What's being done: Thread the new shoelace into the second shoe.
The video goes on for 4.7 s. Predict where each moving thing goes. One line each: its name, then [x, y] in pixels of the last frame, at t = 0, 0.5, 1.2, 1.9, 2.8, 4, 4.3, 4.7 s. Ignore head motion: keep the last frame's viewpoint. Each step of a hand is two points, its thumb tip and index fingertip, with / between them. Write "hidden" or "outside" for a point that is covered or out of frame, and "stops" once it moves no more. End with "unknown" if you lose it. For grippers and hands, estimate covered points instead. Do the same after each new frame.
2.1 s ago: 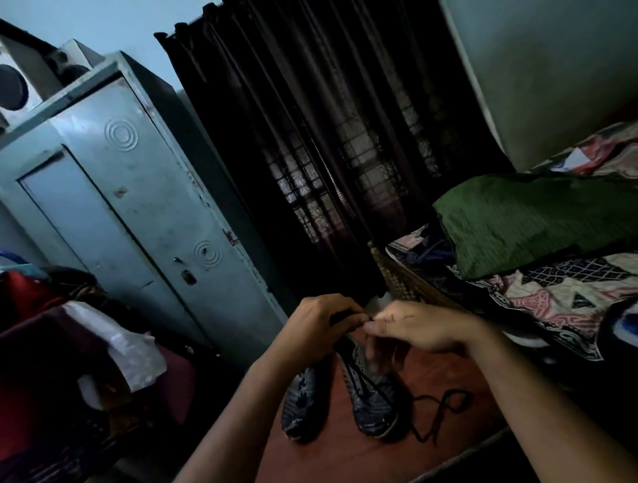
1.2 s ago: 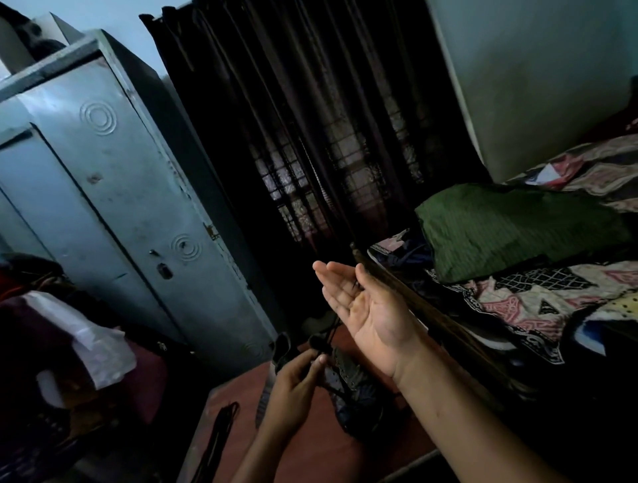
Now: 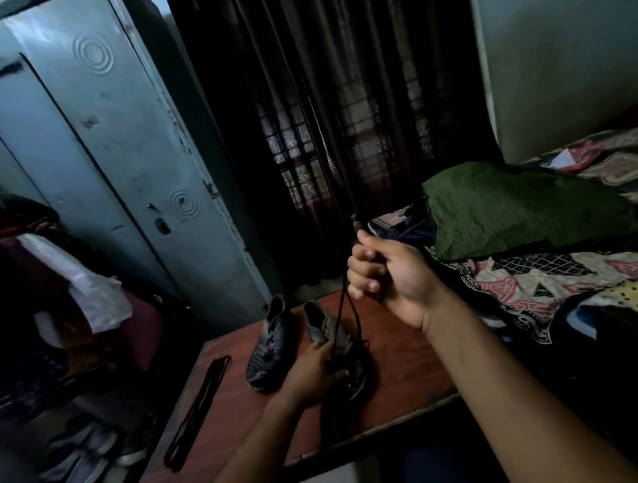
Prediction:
dark patterned football shoe: [345, 354] [345, 356] [345, 355] [335, 363] [335, 363] [353, 366] [348, 364] [348, 362]
black shoelace: [348, 304] [347, 297] [341, 301] [330, 309] [323, 320] [324, 337] [320, 325] [321, 330]
left hand: [347, 372]/[340, 343] [345, 371]/[336, 349] [343, 369]/[340, 347] [340, 301]/[343, 275] [334, 311]/[333, 318] [347, 369]/[350, 336] [344, 374]/[348, 344] [346, 370]/[344, 346]
right hand: [356, 233]/[370, 258] [373, 205]/[383, 235] [376, 193]/[388, 227] [347, 206]/[359, 244] [313, 259]/[303, 281] [307, 296]/[323, 318] [313, 285]/[332, 306] [314, 286]/[332, 305]

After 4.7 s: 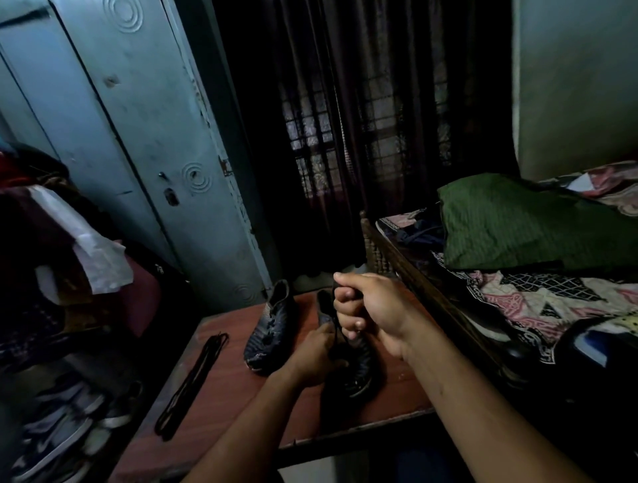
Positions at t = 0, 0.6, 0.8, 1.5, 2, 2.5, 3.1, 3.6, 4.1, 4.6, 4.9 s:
dark patterned football shoe: [351, 356] [352, 355] [351, 353] [346, 351] [343, 346] stops
black shoelace: [336, 319] [336, 318] [341, 316] [327, 324] [347, 307] [369, 305] [369, 326] [367, 330] [356, 283] [370, 316] [306, 290]
left hand: [347, 363]/[347, 339] [347, 364]/[349, 344] [347, 365]/[348, 346] [345, 365]/[335, 343] [334, 356]/[332, 350] [332, 354]/[332, 352] [329, 351]/[328, 353] [329, 351]/[325, 355] [328, 352]/[325, 353] [304, 284]/[315, 275] [282, 287]/[289, 291]
right hand: [334, 274]/[352, 295] [335, 272]/[353, 295] [340, 269]/[356, 292] [327, 280]/[345, 304] [350, 253]/[366, 268] [334, 274]/[360, 277] [346, 302]/[349, 302] [330, 313]/[349, 323] [341, 220]/[343, 236] [303, 279]/[309, 283] [315, 280]/[319, 284]

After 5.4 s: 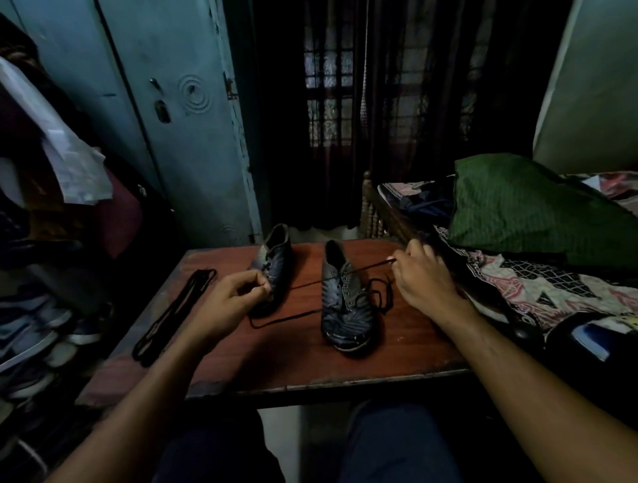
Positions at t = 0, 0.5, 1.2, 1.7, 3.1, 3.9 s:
dark patterned football shoe: [345, 299] [345, 299] [343, 265] stops
black shoelace: [334, 277] [355, 288] [356, 254] [364, 260] stops
left hand: [269, 287]/[267, 296] [322, 295]/[324, 287] [341, 265]/[341, 261] [342, 266]/[345, 254] [337, 268]/[346, 255] [343, 265]/[350, 245]
right hand: [395, 264]/[401, 261] [351, 271]/[338, 270] [348, 250]/[346, 240] [356, 252]/[352, 244] [350, 260]/[345, 216] [346, 263]/[353, 222]

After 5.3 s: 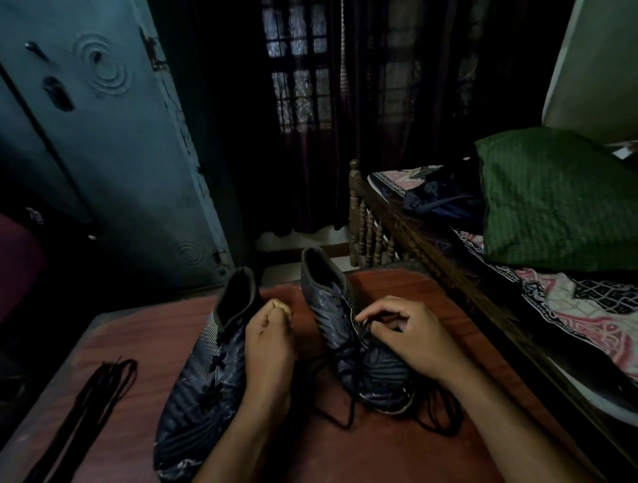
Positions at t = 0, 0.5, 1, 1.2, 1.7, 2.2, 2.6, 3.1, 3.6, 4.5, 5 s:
black shoelace: [371, 334] [389, 311] [405, 311] [393, 325] [377, 324] [362, 328] [344, 339] [347, 344] [333, 331] [378, 343] [379, 339]
left hand: [282, 312]/[285, 328] [343, 340]/[328, 330] [332, 340]/[329, 339] [313, 314]/[305, 335] [339, 336]/[337, 321] [312, 317]/[311, 331] [286, 308]/[290, 320] [320, 336]/[313, 337] [293, 306]/[295, 316] [329, 274]/[329, 266] [316, 274]/[323, 264]
right hand: [368, 323]/[356, 320] [402, 276]/[375, 296] [430, 267]/[382, 283] [412, 286]/[394, 298] [389, 301]/[390, 314] [367, 305]/[369, 320] [363, 311]/[363, 320] [363, 322]/[360, 319] [360, 323]/[360, 319] [350, 345]/[367, 344] [351, 337]/[373, 346]

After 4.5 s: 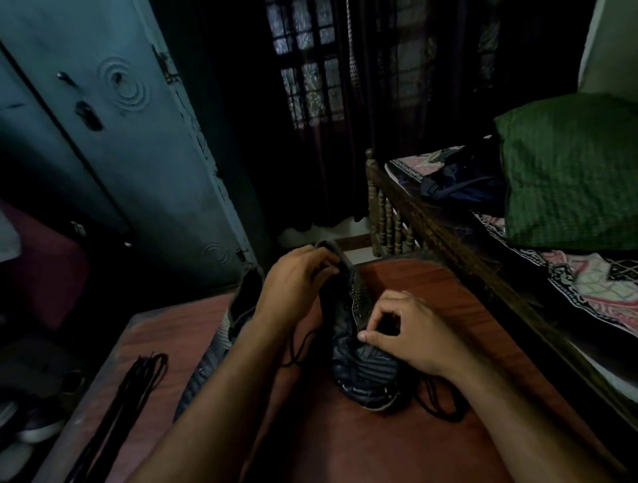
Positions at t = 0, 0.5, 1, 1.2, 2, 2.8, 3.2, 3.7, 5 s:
dark patterned football shoe: [353, 329] [354, 331] [351, 350] [362, 354] [344, 341] [353, 343] [383, 385] [383, 385] [325, 341]
black shoelace: [384, 334] [385, 330] [346, 334] [342, 327] [314, 332] [317, 335] [318, 369] [356, 297] [392, 315]
left hand: [335, 269]/[335, 261] [322, 269]/[328, 259] [356, 358]/[348, 337] [349, 332]/[348, 316] [257, 322]/[289, 321] [273, 332]/[261, 371] [336, 325]/[328, 356] [287, 321]/[290, 348] [313, 336]/[316, 331]
right hand: [356, 337]/[373, 335] [357, 329]/[379, 337] [347, 331]/[348, 343] [352, 330]/[347, 336] [326, 342]/[325, 339] [345, 327]/[348, 343] [338, 329]/[322, 342] [425, 261]/[422, 273] [413, 263]/[413, 283]

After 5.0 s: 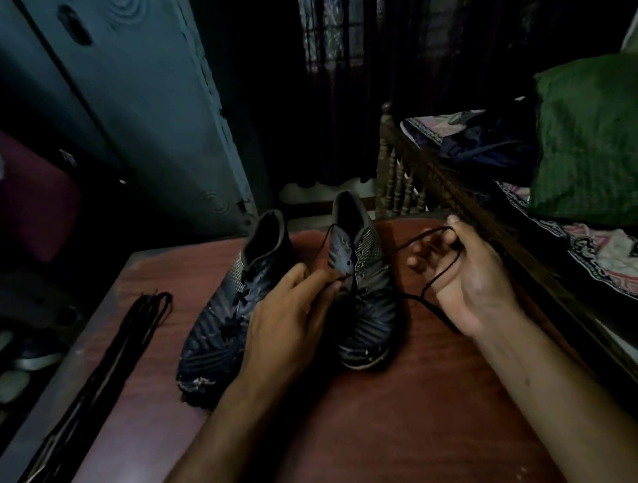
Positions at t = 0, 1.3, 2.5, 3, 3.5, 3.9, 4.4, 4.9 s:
dark patterned football shoe: [361, 287] [355, 286] [350, 291] [347, 300] [349, 300] [351, 295] [354, 286] [355, 285]
black shoelace: [424, 269] [389, 305] [339, 301] [338, 304] [340, 305] [347, 303] [383, 313] [374, 278]
left hand: [338, 284]/[339, 280] [317, 278]/[324, 277] [332, 290]/[328, 269] [336, 292]/[326, 260] [340, 293]/[334, 266] [334, 295]/[336, 270] [334, 293]/[335, 270] [332, 298]/[336, 267]
right hand: [449, 216]/[450, 238] [380, 261]/[398, 291] [347, 285]/[347, 281] [342, 289]/[340, 282] [342, 287]/[344, 286] [348, 282]/[349, 284] [368, 272]/[375, 270] [384, 251]/[395, 245]

